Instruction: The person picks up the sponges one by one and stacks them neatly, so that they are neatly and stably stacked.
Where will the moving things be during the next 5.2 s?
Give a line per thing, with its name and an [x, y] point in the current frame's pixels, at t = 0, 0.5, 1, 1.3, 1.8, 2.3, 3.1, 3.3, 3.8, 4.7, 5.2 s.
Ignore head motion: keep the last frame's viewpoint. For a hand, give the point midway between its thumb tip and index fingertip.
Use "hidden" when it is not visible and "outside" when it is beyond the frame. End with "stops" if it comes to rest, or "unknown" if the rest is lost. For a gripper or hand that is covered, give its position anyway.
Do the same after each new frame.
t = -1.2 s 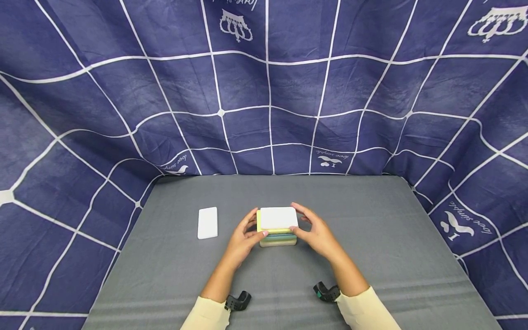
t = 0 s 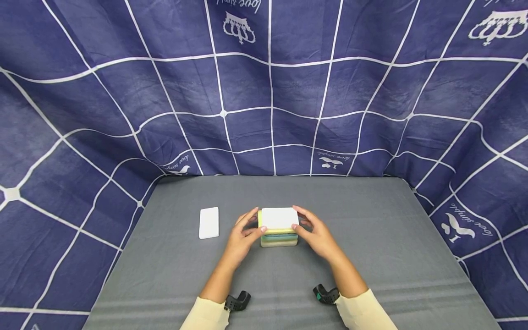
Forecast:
white rectangular sponge: [209, 223] [209, 223] [209, 223] [210, 222] [209, 222] [209, 222] [213, 215] [216, 212] [231, 206] [266, 207] [279, 216]
left hand: [258, 220] [236, 214] [217, 215] [205, 219] [198, 225] [201, 230] [203, 224] [206, 220] [217, 214] [246, 214] [260, 216]

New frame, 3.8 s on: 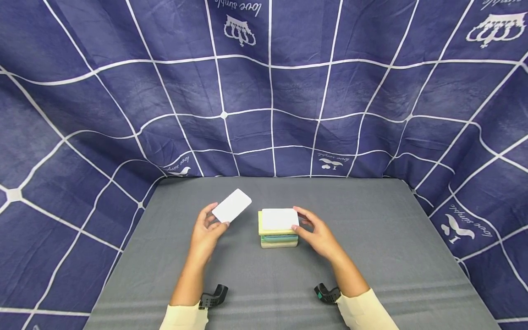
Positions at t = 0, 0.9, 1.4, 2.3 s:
white rectangular sponge: [232, 206] [266, 208] [279, 216] [280, 217]
left hand: [217, 215] [247, 214] [260, 217] [262, 217]

